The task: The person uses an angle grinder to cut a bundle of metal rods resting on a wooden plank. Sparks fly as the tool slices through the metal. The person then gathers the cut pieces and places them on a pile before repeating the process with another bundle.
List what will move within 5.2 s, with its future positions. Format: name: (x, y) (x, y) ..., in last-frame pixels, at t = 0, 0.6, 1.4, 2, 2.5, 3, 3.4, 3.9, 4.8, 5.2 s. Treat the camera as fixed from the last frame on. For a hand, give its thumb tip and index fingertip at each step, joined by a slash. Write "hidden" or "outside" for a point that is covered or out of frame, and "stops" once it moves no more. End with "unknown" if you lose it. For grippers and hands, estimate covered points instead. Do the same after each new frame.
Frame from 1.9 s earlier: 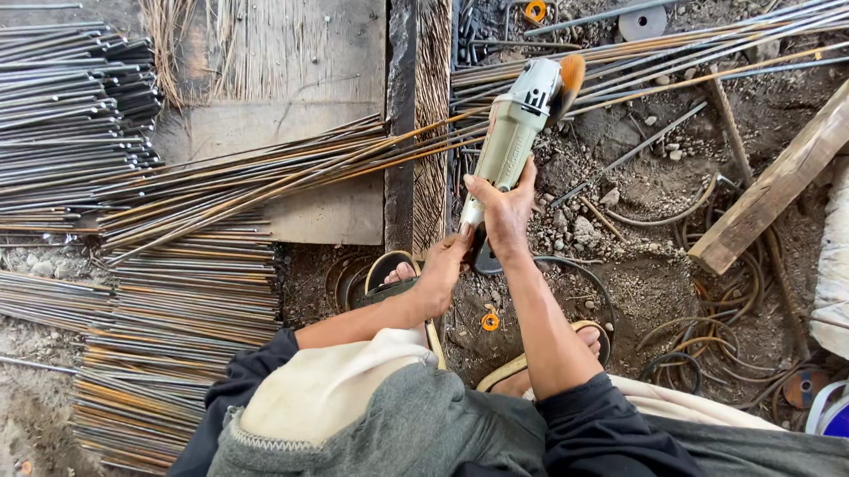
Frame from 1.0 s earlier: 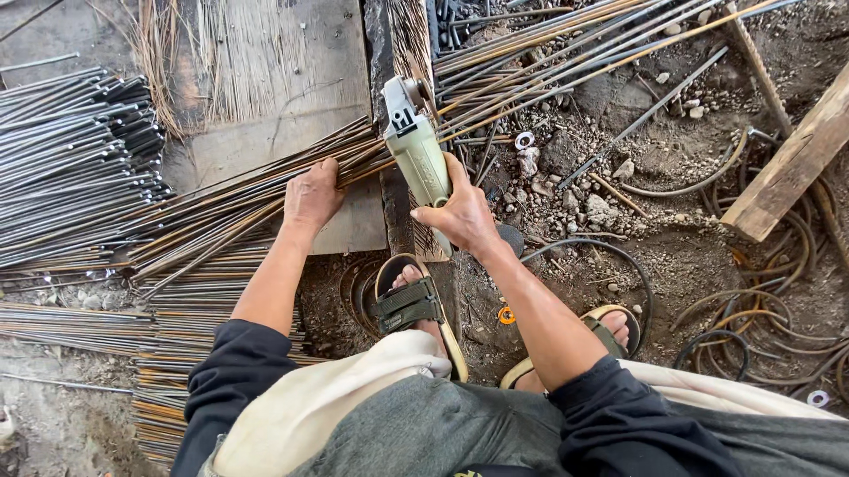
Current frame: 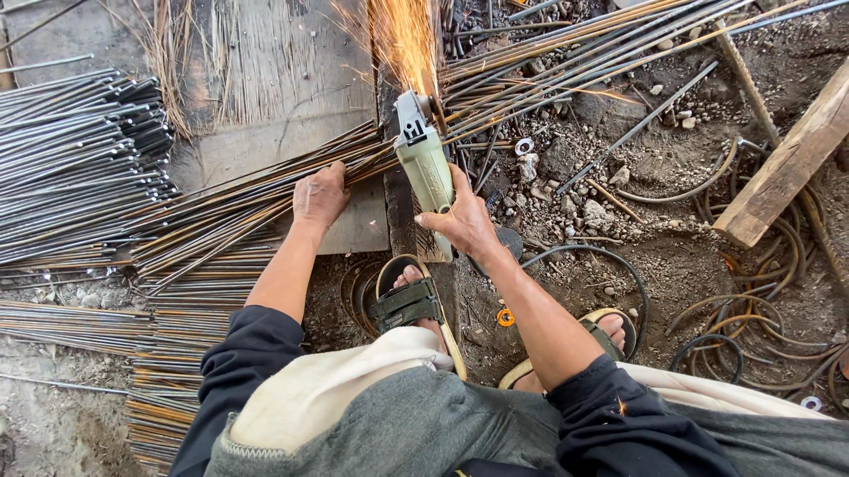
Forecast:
angle grinder: (424, 162) (431, 178) (425, 163) (426, 159) (430, 168) (436, 180) (429, 164) (427, 155) (436, 181) (431, 172)
right hand: (417, 220)/(446, 165) (426, 235)/(457, 179) (417, 218)/(447, 167) (417, 215)/(446, 165) (419, 226)/(450, 174) (428, 236)/(458, 184) (421, 220)/(450, 169) (416, 211)/(445, 161) (429, 238)/(458, 184) (423, 226)/(455, 173)

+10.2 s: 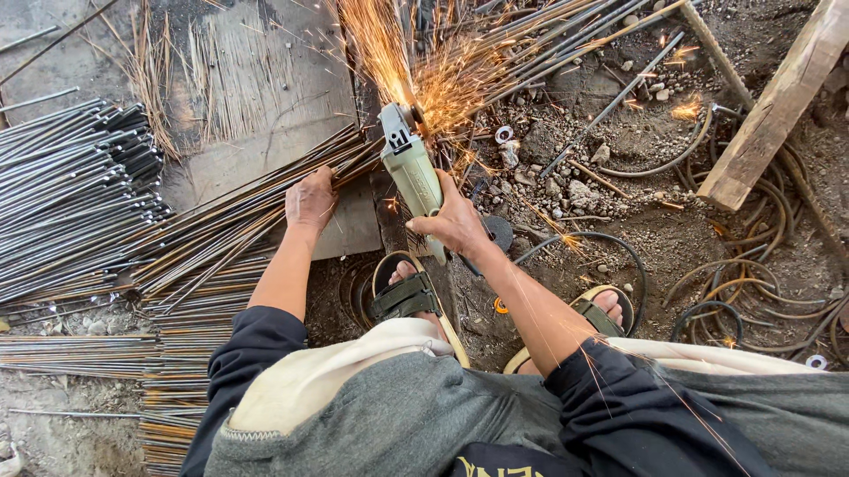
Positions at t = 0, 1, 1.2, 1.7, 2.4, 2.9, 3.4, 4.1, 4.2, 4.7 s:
angle grinder: (411, 170) (410, 170) (412, 170) (436, 142) (455, 130) (492, 116) (663, 98) (653, 104) (654, 106) (649, 127)
bundle of short rusty rods: (256, 211) (258, 210) (258, 212) (242, 217) (227, 209) stops
single thin metal rod: hidden hidden hidden hidden hidden (212, 243) (212, 243) (238, 205) (236, 205) (522, 109)
left hand: (329, 190)/(327, 183) (336, 193)/(330, 186) (337, 191)/(331, 186) (300, 195)/(297, 192) (333, 178)/(312, 168) (476, 223)/(469, 225) (374, 206)/(372, 210) (299, 203)/(290, 201) (301, 200)/(297, 202) (435, 164)/(439, 170)
right hand: (410, 224)/(436, 170) (409, 223)/(433, 170) (410, 224)/(433, 171) (410, 205)/(448, 143) (424, 188)/(466, 131) (448, 167)/(500, 125) (614, 153)/(691, 120) (604, 153)/(679, 118) (604, 151)/(678, 119) (545, 119)/(556, 106)

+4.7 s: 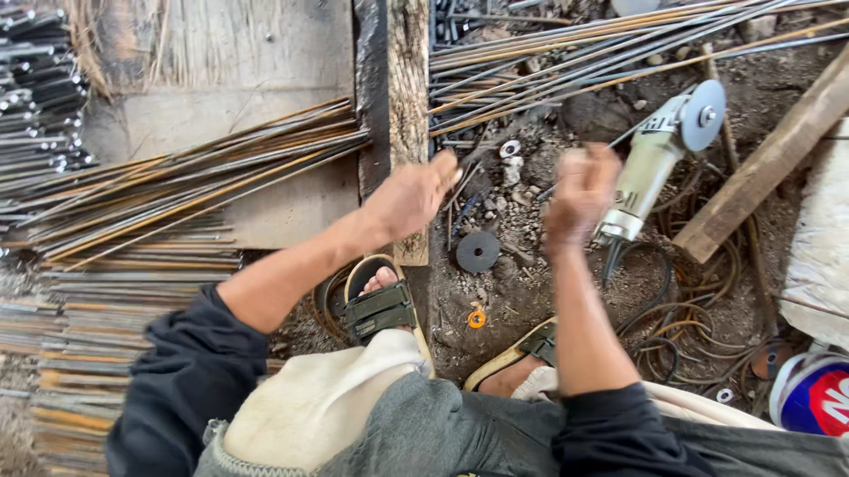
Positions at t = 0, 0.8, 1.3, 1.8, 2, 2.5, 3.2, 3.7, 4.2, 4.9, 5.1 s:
bundle of long metal rods: (610, 56) (610, 56) (703, 29) (766, 8) (675, 35) (474, 96) (364, 141) (374, 141) (372, 140) (355, 143) (347, 146)
single thin metal rod: (584, 166) outside outside outside (813, 171) (532, 170) (442, 144) hidden hidden hidden hidden
left hand: (451, 181)/(452, 186) (563, 120)/(554, 69) (564, 81)/(565, 96) (527, 77)/(494, 93) (405, 118)/(380, 111) (354, 159)/(347, 133) (275, 173)/(290, 178) (264, 166)/(274, 169) (252, 182)/(265, 190) (267, 177)/(295, 171) (271, 177)/(299, 172)
right hand: (569, 155)/(583, 145) outside outside outside (819, 137)/(832, 135) (645, 111)/(668, 97) (447, 131)/(453, 132) (457, 122)/(465, 123) (459, 119)/(467, 121) (451, 121)/(457, 123) (443, 129)/(447, 130)

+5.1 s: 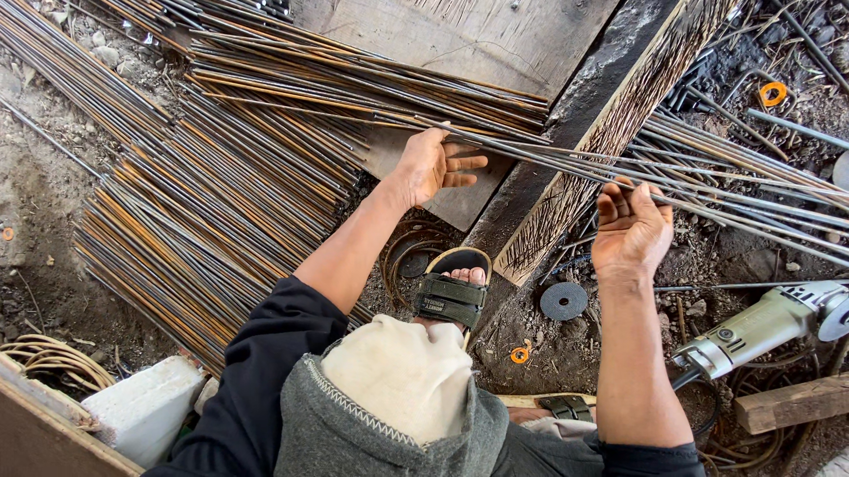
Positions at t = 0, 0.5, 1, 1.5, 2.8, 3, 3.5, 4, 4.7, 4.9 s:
angle grinder: (764, 329) (764, 329) (764, 329) (764, 329) (764, 329) (764, 329) (793, 318) (772, 339) outside outside
bundle of long metal rods: (657, 182) (644, 180) (656, 179) (721, 187) (645, 161) (605, 163) stops
left hand: (447, 128)/(471, 137) (510, 182)/(515, 139) (494, 149)/(492, 138) (468, 148)/(464, 135) (480, 151)/(469, 147) (478, 145)/(461, 144) (480, 124)/(475, 126) (482, 132)/(487, 120) (485, 127)/(478, 114) (481, 124)/(481, 121)
right hand: (643, 187)/(649, 191) (592, 169)/(597, 173) (589, 160)/(590, 172) (588, 205)/(648, 164) (528, 169)/(510, 133) (609, 178)/(632, 155) (737, 303)/(795, 344) (714, 327)/(761, 352) outside (781, 332)/(827, 281)

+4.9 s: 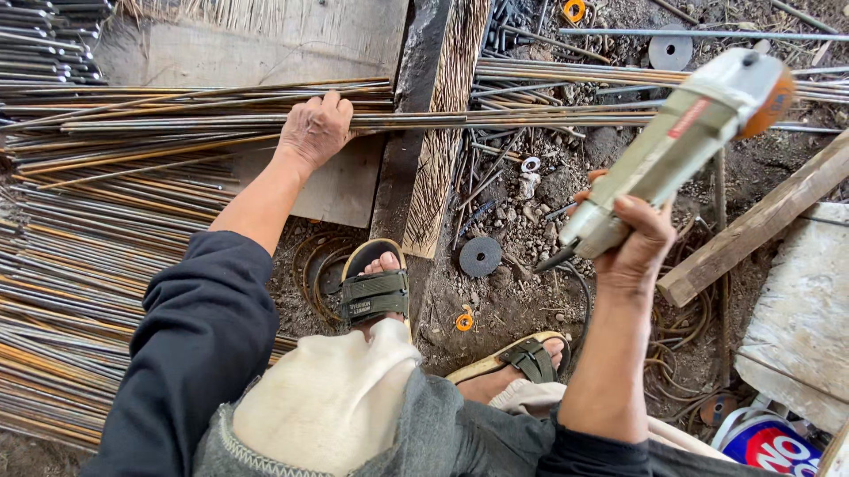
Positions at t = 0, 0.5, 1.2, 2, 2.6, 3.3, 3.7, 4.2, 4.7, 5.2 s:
angle grinder: (677, 148) (601, 143) (573, 139) (543, 144) (445, 148) (443, 147) (443, 146) (446, 151) (448, 163) (449, 142)
bundle of long metal rods: (458, 121) (450, 121) (443, 119) (443, 119) (485, 117) (483, 119) (484, 118) (491, 116) stops
left hand: (342, 121)/(338, 118) (348, 129)/(340, 107) (478, 224)/(472, 223) (483, 231)/(487, 247) (379, 126)/(365, 114) (357, 113)/(360, 110) (354, 111)/(358, 106) (349, 112)/(353, 110) stops
right hand: (616, 202)/(645, 147) (547, 193)/(580, 154) (512, 182)/(562, 146) (481, 179)/(549, 150) (421, 211)/(469, 161) (420, 202)/(467, 156) (422, 202)/(468, 156) (422, 205)/(469, 159) (422, 215)/(468, 171) (430, 198)/(471, 156)

